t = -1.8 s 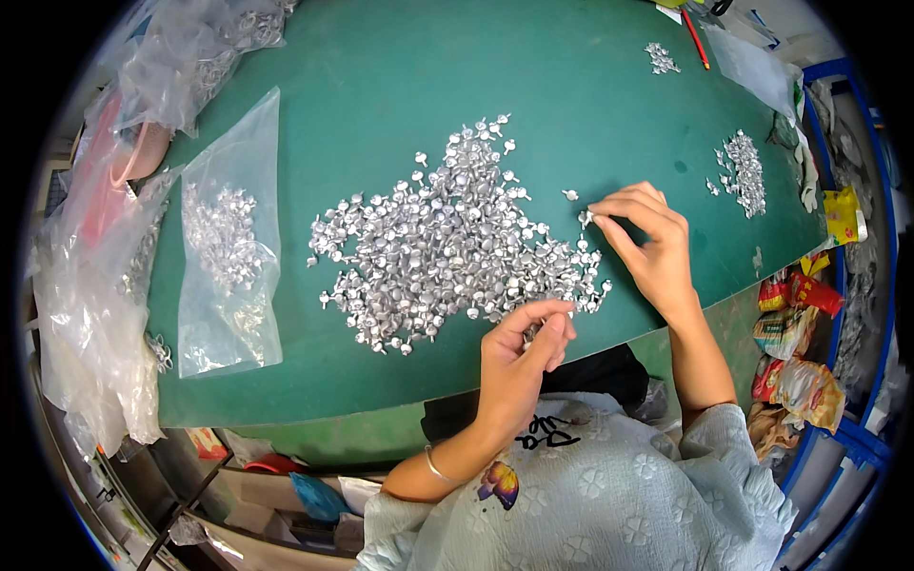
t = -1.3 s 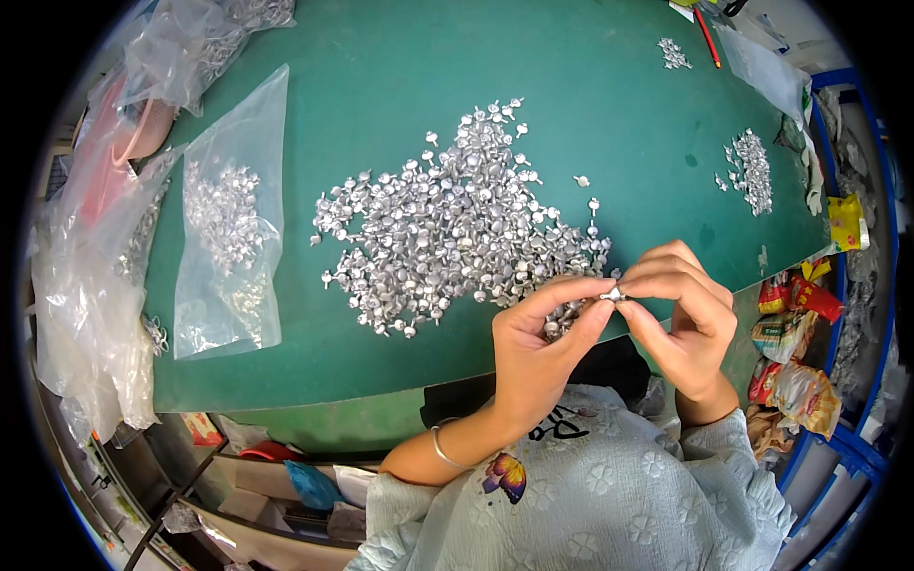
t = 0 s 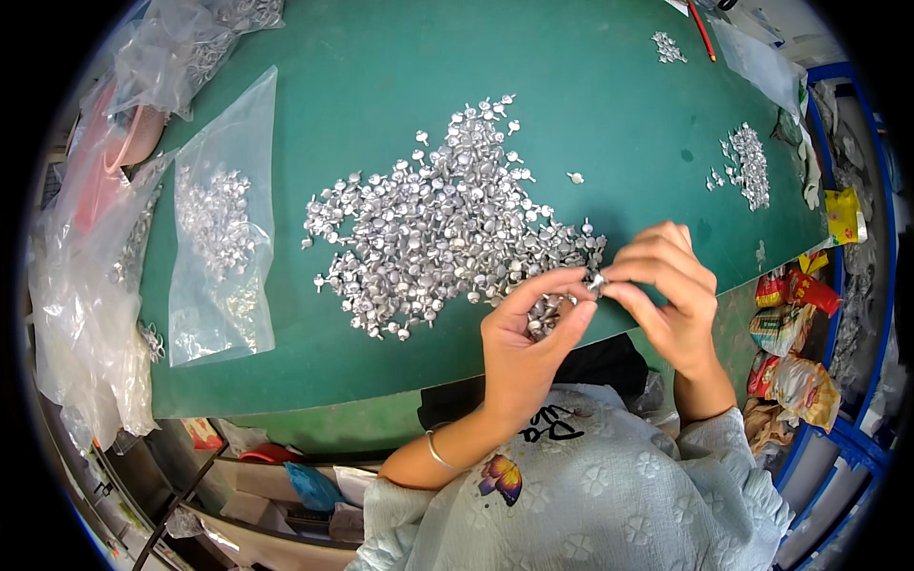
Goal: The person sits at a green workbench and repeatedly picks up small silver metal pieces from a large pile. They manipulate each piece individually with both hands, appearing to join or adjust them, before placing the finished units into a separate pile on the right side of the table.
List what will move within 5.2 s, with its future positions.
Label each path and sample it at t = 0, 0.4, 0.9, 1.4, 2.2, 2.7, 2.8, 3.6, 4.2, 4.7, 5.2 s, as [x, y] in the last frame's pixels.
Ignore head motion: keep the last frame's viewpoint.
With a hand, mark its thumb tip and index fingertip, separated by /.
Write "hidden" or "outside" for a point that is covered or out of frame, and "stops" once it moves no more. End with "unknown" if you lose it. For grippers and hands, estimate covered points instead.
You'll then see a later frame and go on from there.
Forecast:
handful of silver metal pieces: [544, 315] [556, 331] hidden hidden hidden hidden hidden hidden [491, 308] [501, 309] hidden
small silver metal piece: [596, 283] [614, 309] hidden hidden hidden hidden hidden hidden hidden hidden hidden
small silver metal piece: hidden [590, 228] [590, 228] [586, 230] [586, 221] outside outside hidden hidden hidden hidden
small silver metal piece: hidden hidden hidden hidden hidden hidden hidden [522, 133] [555, 275] [566, 275] [721, 180]
left hand: [583, 306]/[582, 277] [599, 320]/[601, 295] [537, 298]/[553, 274] [540, 301]/[556, 281] [538, 302]/[554, 284] [520, 295]/[535, 278] [519, 288]/[535, 270] [514, 281]/[524, 254] [542, 289]/[540, 266] [545, 291]/[547, 267] [494, 299]/[502, 279]
right hand: [604, 288]/[614, 272] [616, 319]/[629, 299] [721, 180]/[728, 181] [597, 236]/[604, 228] [603, 222]/[602, 215] [568, 4]/outside outside [528, 148]/[521, 129] [568, 286]/[553, 263] [587, 269]/[580, 258] [723, 189]/[726, 184]

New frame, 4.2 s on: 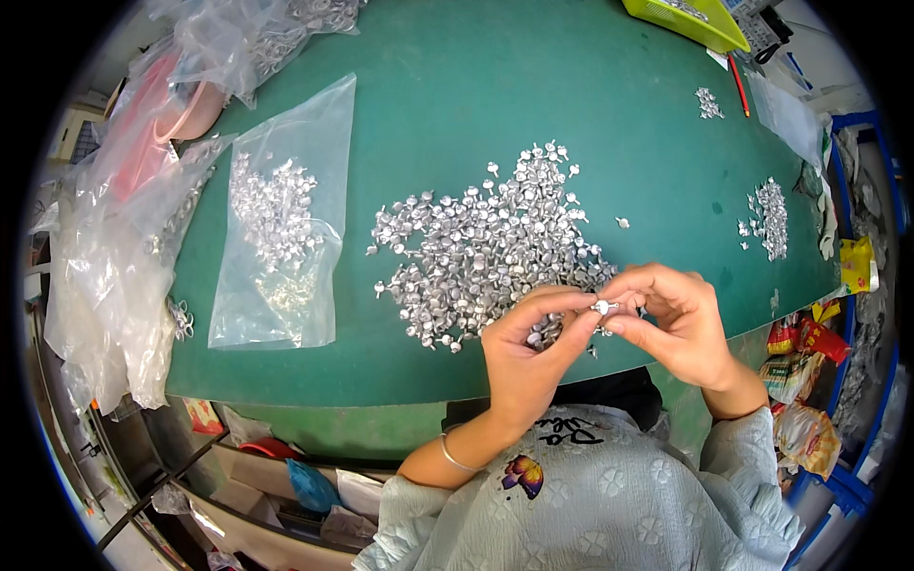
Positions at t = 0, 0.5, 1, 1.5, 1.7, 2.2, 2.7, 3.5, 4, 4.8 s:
handful of silver metal pieces: [544, 331] [552, 333] hidden hidden hidden hidden [530, 359] [545, 378] [562, 380] [579, 357]
small silver metal piece: [603, 307] [611, 308] [743, 230] hidden hidden hidden hidden hidden hidden hidden
small silver metal piece: hidden hidden hidden hidden hidden hidden [595, 284] [601, 345] [754, 235] hidden
left hand: [589, 318]/[591, 298] [591, 320]/[595, 300] [543, 324]/[550, 307] [603, 370]/[604, 362] [597, 366]/[596, 357] [579, 355]/[573, 348] [567, 336]/[567, 312] [591, 361]/[591, 335] [591, 361]/[591, 341] [616, 347]/[619, 323]
right hand: [613, 317]/[603, 297] [628, 304]/[623, 294] [745, 239]/[747, 234] [590, 258]/[590, 250] [581, 246]/[580, 243] [581, 249]/[582, 244] [610, 284]/[614, 280] [616, 343]/[617, 334] [761, 241]/[763, 236] [646, 322]/[646, 307]

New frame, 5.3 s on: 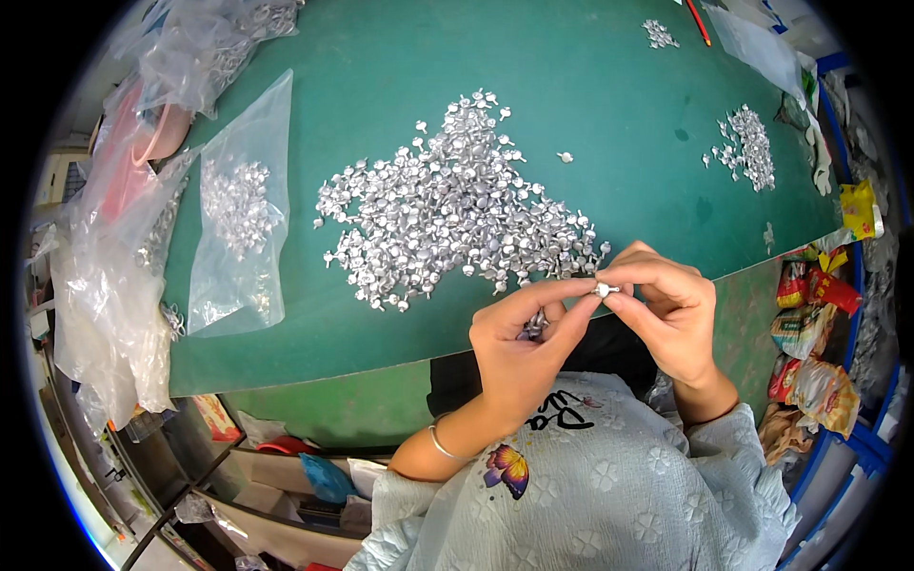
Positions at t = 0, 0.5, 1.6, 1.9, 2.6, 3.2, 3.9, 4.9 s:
handful of silver metal pieces: [533, 327] [531, 338] [539, 336] [534, 349] [538, 339] [535, 340] hidden [496, 318]
small silver metal piece: [603, 290] [607, 307] [608, 319] [610, 326] [603, 328] [600, 330] hidden hidden
left hand: [586, 302]/[588, 282] [588, 315]/[592, 296] [591, 324]/[594, 310] [590, 332]/[590, 317] [587, 330]/[593, 314] [585, 334]/[590, 318] [505, 275]/[511, 261] [538, 303]/[539, 279]
right hand: [604, 299]/[600, 275] [606, 318]/[603, 292] [610, 327]/[605, 308] [614, 328]/[611, 311] [603, 338]/[607, 323] [601, 342]/[606, 326] outside [569, 279]/[573, 269]

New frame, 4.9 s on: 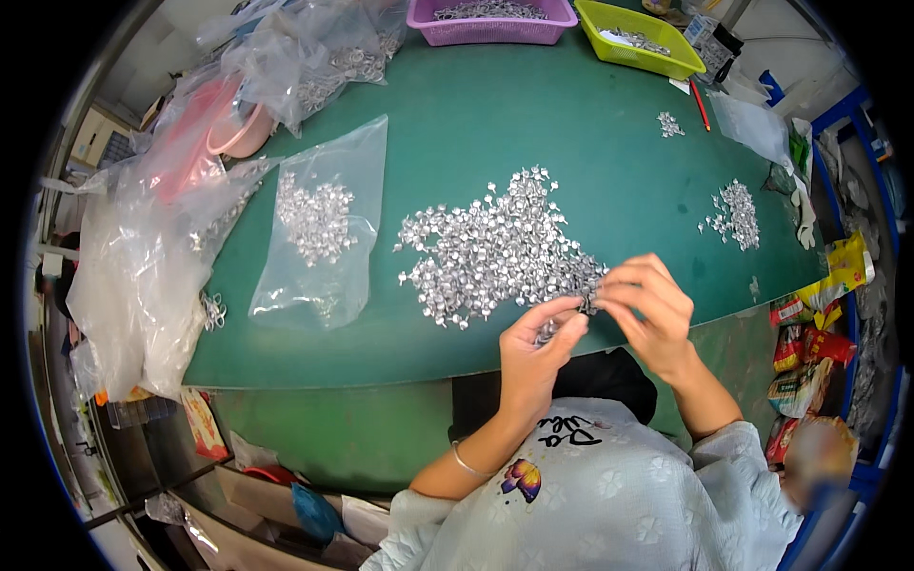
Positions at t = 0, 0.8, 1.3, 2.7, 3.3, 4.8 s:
handful of silver metal pieces: [546, 333] [606, 362] [639, 322] [508, 369] hidden [499, 353]
small silver metal piece: [588, 301] [660, 341] [685, 300] hidden hidden hidden
small silver metal piece: hidden hidden hidden hidden [552, 268] [540, 321]
left hand: [579, 320]/[578, 304] [646, 350]/[651, 335] [671, 310]/[672, 295] [522, 346]/[526, 340] [527, 351]/[533, 343] [535, 334]/[531, 316]
right hand: [602, 301]/[607, 290] [657, 352]/[672, 338] [685, 307]/[692, 288] [601, 229]/[597, 213] [561, 273]/[559, 262] [545, 326]/[541, 312]

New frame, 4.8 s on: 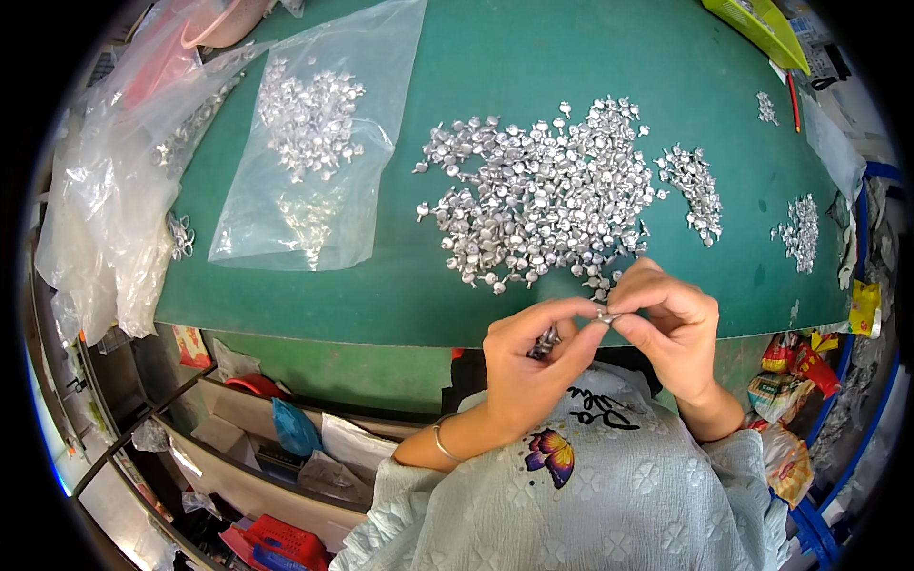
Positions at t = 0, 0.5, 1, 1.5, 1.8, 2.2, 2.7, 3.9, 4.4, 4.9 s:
handful of silver metal pieces: [544, 343] [563, 336] [551, 305] [567, 313] [571, 315] [577, 319] [581, 318] hidden hidden [546, 335]
small silver metal piece: hidden hidden [630, 252] [623, 296] [628, 300] [640, 302] [652, 296] hidden hidden hidden
left hand: [594, 327]/[595, 305] [565, 314]/[577, 322] [583, 296]/[591, 279] [611, 312]/[620, 287] [616, 312]/[622, 290] [627, 316]/[631, 293] [626, 313]/[630, 291] [562, 302]/[584, 293] [566, 306]/[587, 300] [595, 329]/[595, 291]
right hand: [610, 323]/[612, 307] [591, 211]/[588, 189] [636, 257]/[637, 233] [626, 305]/[632, 275] [630, 310]/[635, 292] [641, 315]/[645, 291] [661, 297]/[664, 281] [565, 193]/[550, 182] [554, 208]/[554, 195] [612, 317]/[606, 315]

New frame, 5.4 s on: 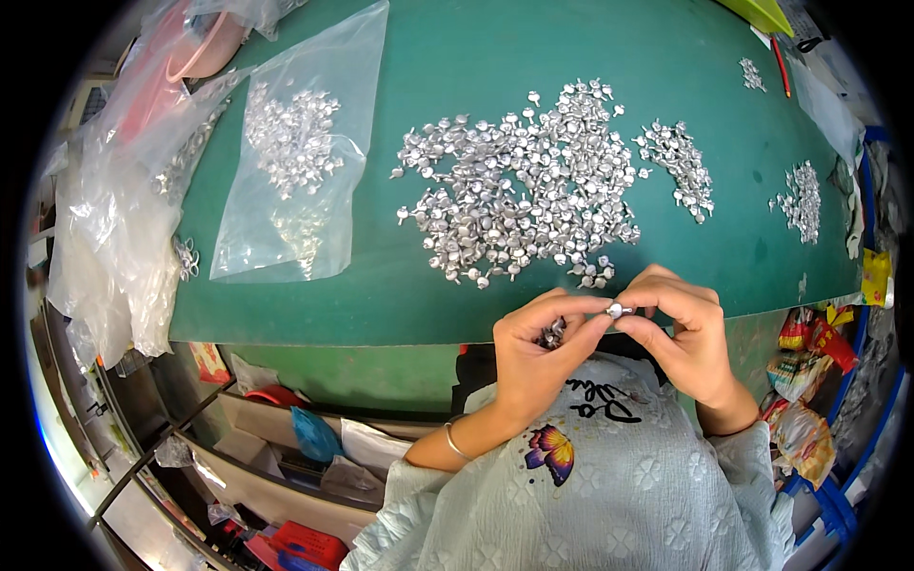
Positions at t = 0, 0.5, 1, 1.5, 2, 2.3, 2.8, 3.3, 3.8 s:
handful of silver metal pieces: [551, 334] [571, 327] [570, 325] [584, 317] [599, 308] [608, 315] [610, 328] [613, 332] [614, 317]
small silver metal piece: [615, 310] [631, 310] [764, 223] hidden hidden hidden hidden hidden hidden
small silver metal piece: hidden hidden hidden hidden [654, 292] [666, 302] [672, 313] [680, 317] [665, 312]
left hand: [603, 320]/[606, 301] [617, 320]/[622, 305] [611, 312]/[613, 294] [587, 278]/[591, 264] [647, 304]/[649, 284] [652, 313]/[659, 292] [659, 325]/[670, 298] [665, 327]/[676, 302] [650, 313]/[653, 316]
right hand: [621, 323]/[619, 306] [641, 318]/[645, 304] [770, 231]/[770, 226] [711, 237]/[726, 220] [662, 300]/[673, 284] [670, 310]/[685, 291] [671, 320]/[683, 302] [674, 323]/[689, 307] [699, 282]/[698, 279]

